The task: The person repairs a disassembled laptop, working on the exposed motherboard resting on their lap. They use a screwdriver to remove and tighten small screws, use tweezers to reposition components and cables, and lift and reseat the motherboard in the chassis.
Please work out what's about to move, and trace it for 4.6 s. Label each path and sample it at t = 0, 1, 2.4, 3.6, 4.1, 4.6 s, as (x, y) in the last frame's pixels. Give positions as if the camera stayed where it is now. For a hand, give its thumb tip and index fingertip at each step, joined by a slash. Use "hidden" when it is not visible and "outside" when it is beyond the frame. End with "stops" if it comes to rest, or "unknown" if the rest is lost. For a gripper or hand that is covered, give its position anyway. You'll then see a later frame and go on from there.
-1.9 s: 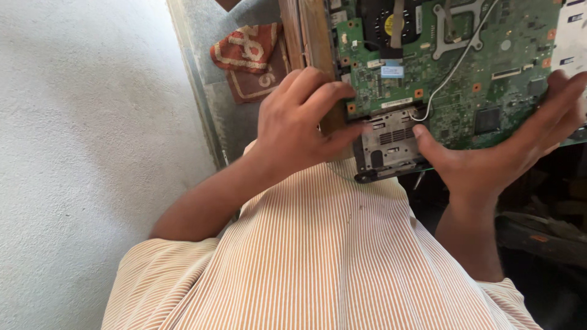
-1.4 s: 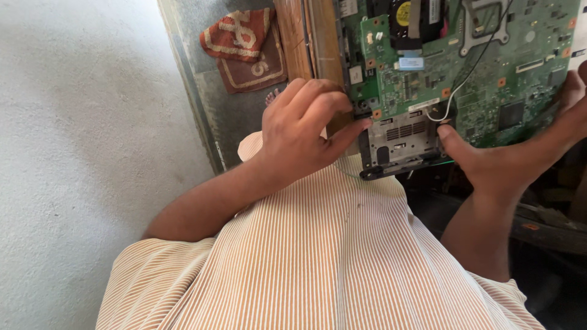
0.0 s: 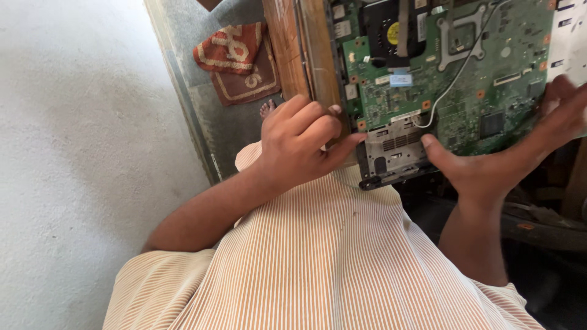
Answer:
green laptop motherboard: (470, 82) (474, 81) (477, 83) (516, 97) (512, 86) (508, 83)
left hand: (361, 136)/(327, 138) (370, 132)/(344, 118) (361, 130)/(356, 118) (499, 151)/(470, 148) (500, 141)/(468, 147) (500, 140)/(470, 144)
right hand: (435, 142)/(555, 110) (432, 142)/(561, 100) (437, 143)/(558, 96) (563, 134)/outside (551, 133)/(584, 87) (548, 131)/(583, 87)

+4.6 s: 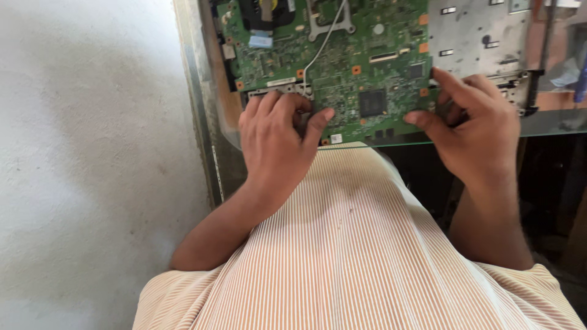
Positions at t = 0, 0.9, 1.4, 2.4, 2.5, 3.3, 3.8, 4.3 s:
green laptop motherboard: (345, 59) (343, 76) (345, 77) (345, 72) (345, 72) (346, 95) (365, 125) (365, 127)
left hand: (329, 111)/(305, 114) (326, 117)/(302, 112) (325, 117)/(303, 113) (323, 117)/(307, 111) (323, 117)/(307, 111) (319, 119)/(304, 114) (320, 132)/(308, 132) (325, 142)/(311, 150)
right hand: (405, 120)/(432, 76) (402, 123)/(429, 84) (403, 123)/(427, 82) (405, 124)/(429, 78) (405, 122)/(429, 77) (409, 132)/(430, 98) (420, 137)/(440, 129) (413, 135)/(439, 124)

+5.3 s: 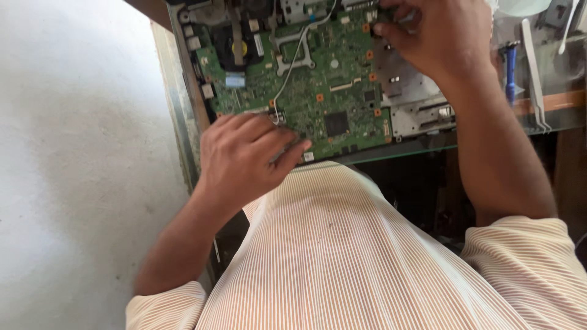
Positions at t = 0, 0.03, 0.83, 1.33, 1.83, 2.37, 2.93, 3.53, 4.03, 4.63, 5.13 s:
green laptop motherboard: (310, 86) (311, 86) (311, 77) (309, 68) (311, 61) (295, 67) (302, 60) (300, 56) (301, 57) stops
metal tweezers: (533, 75) (533, 75) (533, 75) (533, 75) (533, 75) (533, 75) (492, 34) outside outside (409, 3) outside
left hand: (307, 146)/(288, 143) (307, 138)/(288, 133) (283, 16)/(277, 7) (283, 2)/outside outside (272, 3)/outside outside outside outside outside outside
right hand: (387, 26)/(397, 13) (387, 25)/(395, 12) outside outside outside outside (524, 28)/(549, 1) outside outside outside outside

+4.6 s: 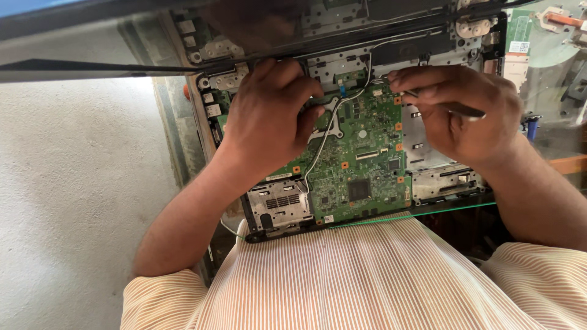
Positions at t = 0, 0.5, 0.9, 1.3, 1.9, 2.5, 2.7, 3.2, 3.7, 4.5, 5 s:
green laptop motherboard: (337, 154) (337, 154) (338, 154) (341, 152) (349, 143) stops
metal tweezers: (440, 102) (474, 103) (418, 140) (380, 165) (400, 165) (373, 180) (374, 182) (371, 185) (367, 191) (295, 201) (309, 168)
left hand: (317, 109)/(315, 99) (319, 108)/(313, 105) (312, 118)/(312, 106) (310, 142)/(308, 122) (246, 190)/(216, 173) (243, 154)/(224, 140) (242, 140)/(234, 137) (254, 179)/(245, 158) unknown
right hand: (413, 92)/(436, 81) (440, 102)/(471, 90) (452, 147)/(451, 144) (362, 180)/(374, 150) (374, 182)/(375, 153) (358, 192)/(349, 167) (361, 194)/(349, 171) (361, 195)/(351, 173) (345, 199)/(347, 178) (293, 209)/(292, 191) (293, 204)/(297, 171)

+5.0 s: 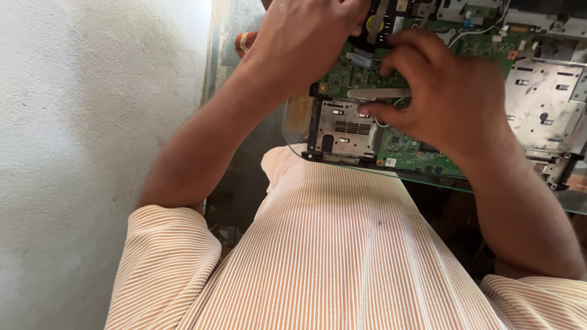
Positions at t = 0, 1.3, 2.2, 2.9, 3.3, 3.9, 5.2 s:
metal tweezers: (383, 93) hidden (314, 55) (281, 16) (318, 30) (296, 28) (239, 38)
left hand: (344, 19)/(355, 5) (335, 20)/(337, 15) outside outside outside outside outside
right hand: (366, 113)/(393, 68) (497, 94)/(510, 86) (314, 45)/(316, 29) (289, 14)/outside (299, 22)/(306, 11) (287, 11)/outside (267, 48)/(274, 14)

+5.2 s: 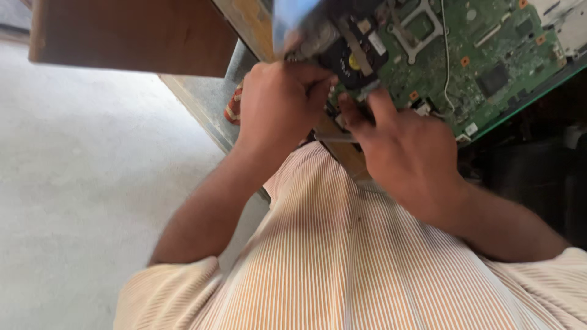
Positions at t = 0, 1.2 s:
metal tweezers: (339, 138) (375, 107)
left hand: (330, 77)/(327, 73) (348, 78)/(295, 36)
right hand: (366, 124)/(347, 98) (383, 115)/(377, 82)

